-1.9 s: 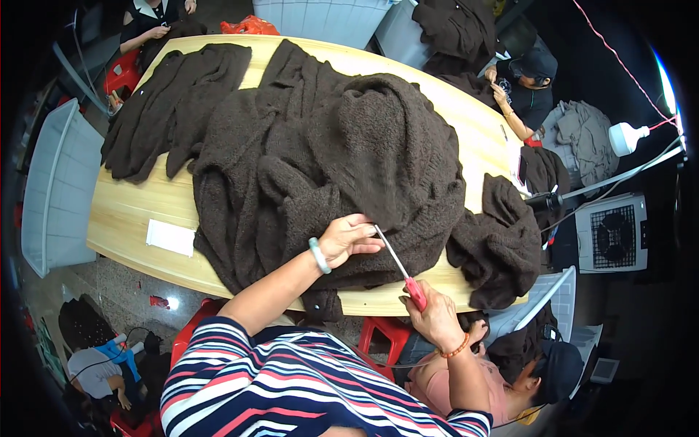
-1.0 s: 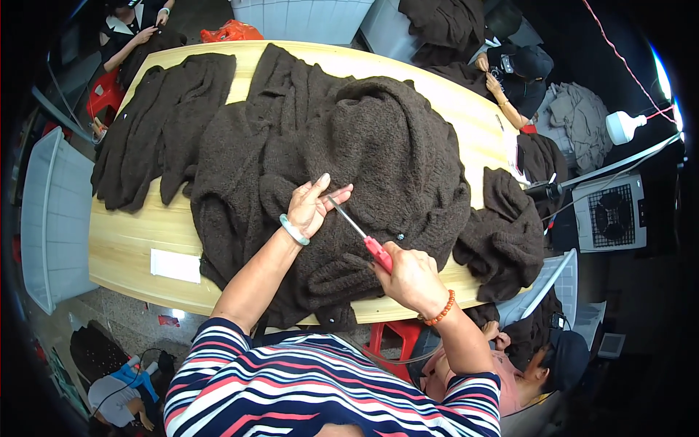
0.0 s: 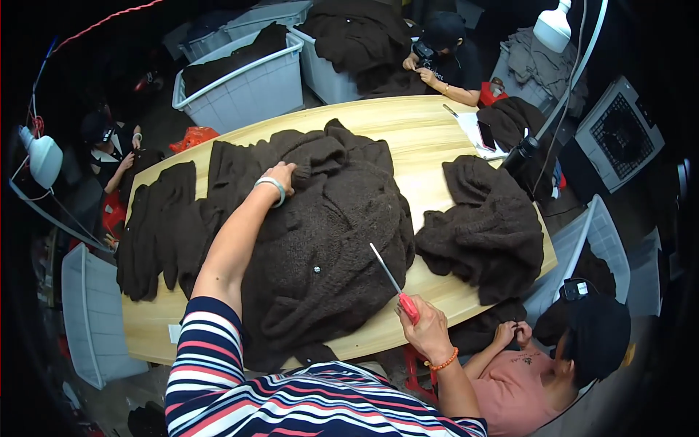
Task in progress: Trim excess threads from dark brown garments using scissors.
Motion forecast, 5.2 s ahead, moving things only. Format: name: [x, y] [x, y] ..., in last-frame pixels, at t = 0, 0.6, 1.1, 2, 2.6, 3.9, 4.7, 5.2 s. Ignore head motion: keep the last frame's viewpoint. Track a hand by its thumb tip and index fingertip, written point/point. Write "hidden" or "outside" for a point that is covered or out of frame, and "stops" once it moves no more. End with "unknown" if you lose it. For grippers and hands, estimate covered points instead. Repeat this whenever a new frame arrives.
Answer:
red-handled metal trimming tool: [401, 293] [387, 276] [310, 255] [371, 256] [417, 285] [379, 296] [341, 291] [353, 280]
dark brown buttoned cardigan: [311, 155] [138, 195] [84, 295] hidden hidden hidden hidden hidden
dark brown buttoned cardigan: [333, 246] [333, 246] [333, 246] [333, 246] [334, 241] [325, 247] [319, 242] [319, 242]
left hand: [290, 193]/[293, 166] [61, 202]/[53, 197] [48, 276]/[40, 275] [329, 291]/[333, 263] [343, 248]/[341, 241] [320, 288]/[310, 263] [327, 283]/[323, 265] [301, 224]/[297, 224]
right hand: [401, 311]/[406, 305] [386, 294]/[390, 283] [309, 273]/[318, 266] [365, 278]/[367, 262] [422, 307]/[425, 297] [396, 315]/[397, 307] [363, 308]/[370, 303] [372, 300]/[374, 292]

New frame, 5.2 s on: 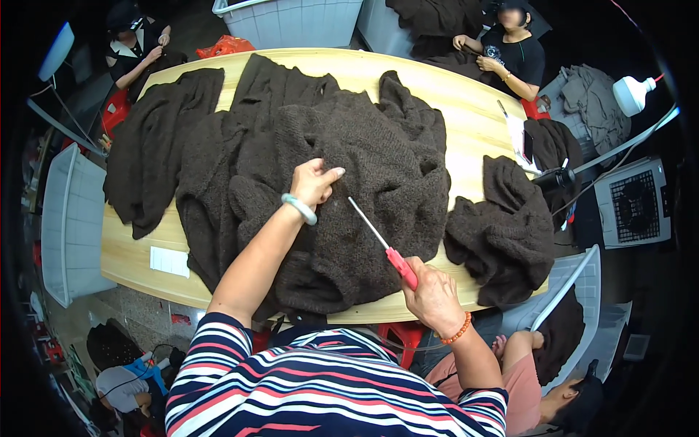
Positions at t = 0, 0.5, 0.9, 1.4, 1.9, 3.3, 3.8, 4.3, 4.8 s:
red-handled metal trimming tool: [389, 249] [386, 227] [388, 260] [392, 253] [401, 279] [390, 292] [414, 256] [363, 286] [370, 312]
dark brown buttoned cardigan: [344, 191] [344, 195] [342, 199] [339, 204] [336, 208] [344, 199] [338, 205] [338, 206] [337, 210]
left hand: [342, 170]/[336, 167] [328, 173]/[325, 176] [322, 196]/[323, 196] [310, 199]/[316, 202] [317, 261]/[311, 254] [343, 242]/[348, 220] [406, 272]/[416, 250] [313, 253]/[308, 229] [343, 298]/[337, 278]
right hand: [404, 276]/[407, 268] [400, 256]/[407, 252] [402, 287]/[409, 282] [405, 279]/[412, 275] [408, 303]/[412, 289] [405, 312]/[410, 307] [419, 284]/[421, 270] [386, 306]/[387, 299] [392, 328]/[400, 324]

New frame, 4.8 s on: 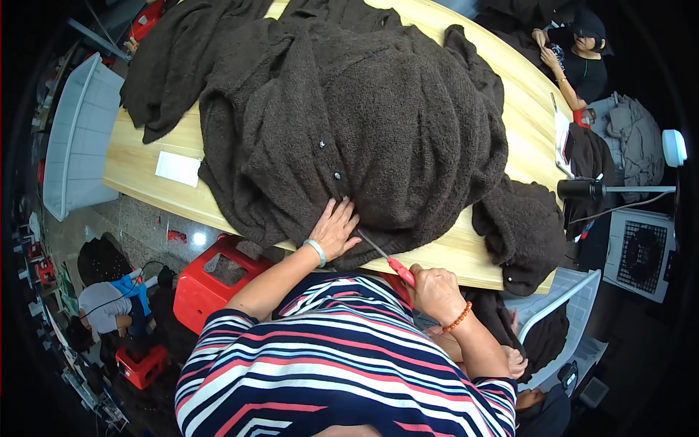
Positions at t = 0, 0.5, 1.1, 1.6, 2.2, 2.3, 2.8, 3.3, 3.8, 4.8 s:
red-handled metal trimming tool: [389, 259] [389, 237] [380, 215] [382, 231] [385, 250] [389, 252] [396, 254] [374, 236] [394, 248] [426, 195]
dark brown buttoned cardigan: [377, 142] [373, 137] [372, 135] [373, 138] [372, 141] [373, 141] [372, 141] [378, 146] [374, 142] [418, 150]
left hand: [358, 238]/[357, 215] [337, 170]/[333, 148] [330, 150]/[326, 136] [327, 192]/[322, 167] [337, 214]/[339, 188] [344, 225]/[350, 196] [348, 220]/[351, 215] [322, 174]/[320, 157] [338, 188]/[323, 174] [324, 233]/[329, 210]
right hand: [409, 281]/[417, 279] [408, 265]/[408, 252] [401, 243]/[403, 234] [402, 257]/[406, 251] [407, 276]/[410, 267] [409, 277]/[412, 269] [414, 281]/[418, 274] [401, 261]/[402, 253] [415, 270]/[415, 263] [416, 217]/[431, 209]

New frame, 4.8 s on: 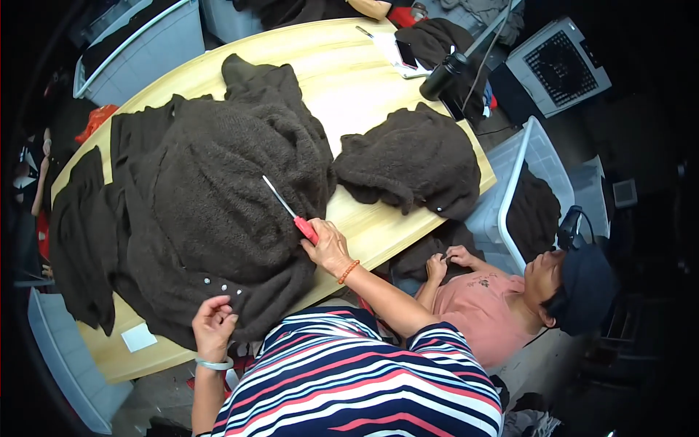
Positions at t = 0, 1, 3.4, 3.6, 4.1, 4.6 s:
red-handled metal trimming tool: [296, 219] [265, 260] [404, 245] [391, 256] [343, 242] [343, 244]
dark brown buttoned cardigan: [235, 208] [212, 208] [414, 157] stops
dark brown buttoned cardigan: hidden hidden [233, 168] [233, 168] [218, 185] [230, 180]
left hand: [235, 316]/[226, 297] [225, 283]/[221, 253] [353, 152]/[349, 137] [338, 194]/[342, 160] [191, 241]/[197, 226] [303, 266]/[312, 232]
right hand: [303, 241]/[309, 225] [265, 284]/[267, 273] [398, 265]/[400, 254] [390, 274]/[391, 256] [349, 263]/[348, 244] [344, 268]/[344, 251]

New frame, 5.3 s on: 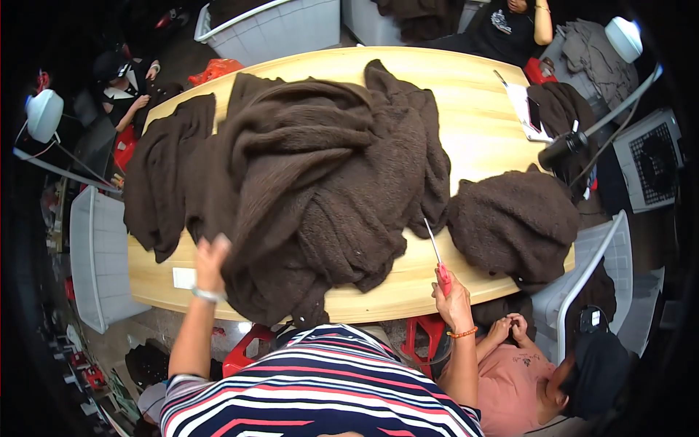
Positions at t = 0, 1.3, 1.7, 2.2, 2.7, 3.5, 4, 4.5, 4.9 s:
red-handled metal trimming tool: [440, 263] [423, 252] [403, 268] [370, 233] [400, 219] [377, 269] [394, 297] [402, 254] [411, 250]
dark brown buttoned cardigan: [306, 175] [323, 196] [328, 198] [324, 201] [327, 200] [331, 199] [325, 197] stops
left hand: [228, 244]/[230, 237] [352, 251]/[340, 237] [332, 221]/[333, 220] [293, 192]/[293, 188] [313, 217]/[311, 203] [325, 225]/[326, 221] [327, 247]/[317, 244] [311, 157]/[311, 156] [299, 205]/[278, 191]
right hand: [436, 285]/[439, 272] [424, 275]/[424, 256] [408, 288]/[412, 268] [375, 258]/[379, 239] [401, 243]/[408, 232] [389, 293]/[393, 276] [401, 319]/[404, 302] [406, 281]/[407, 266] [411, 275]/[414, 258]

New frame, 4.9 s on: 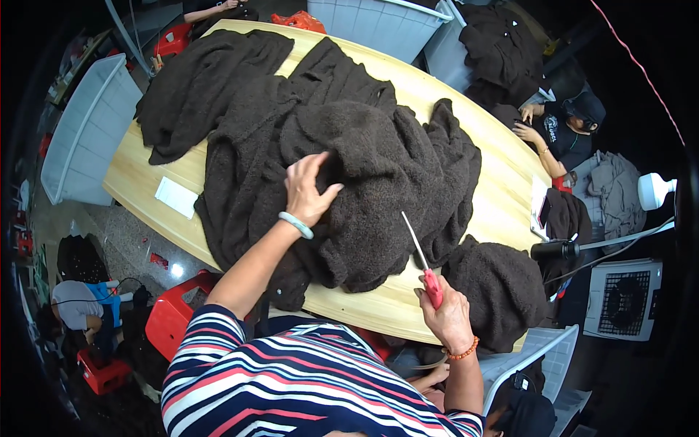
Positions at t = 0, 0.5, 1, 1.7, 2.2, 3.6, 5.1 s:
red-handled metal trimming tool: [427, 270] [337, 150] [482, 209] [461, 228] [456, 250] [385, 292] [379, 303]
dark brown buttoned cardigan: [363, 191] [362, 192] [368, 192] [368, 191] [386, 195] [375, 187] [376, 193]
left hand: [338, 183]/[326, 160] [324, 200]/[324, 190] [304, 199]/[292, 187] [285, 204]/[293, 198] [376, 263]/[378, 242] [357, 224]/[370, 200] [343, 251]/[351, 241]
right hand: [418, 291]/[425, 277] [343, 181]/[351, 173] [468, 222]/[472, 225] [449, 248]/[455, 232] [447, 271]/[452, 253] [390, 315]/[398, 305] [386, 324]/[394, 320]

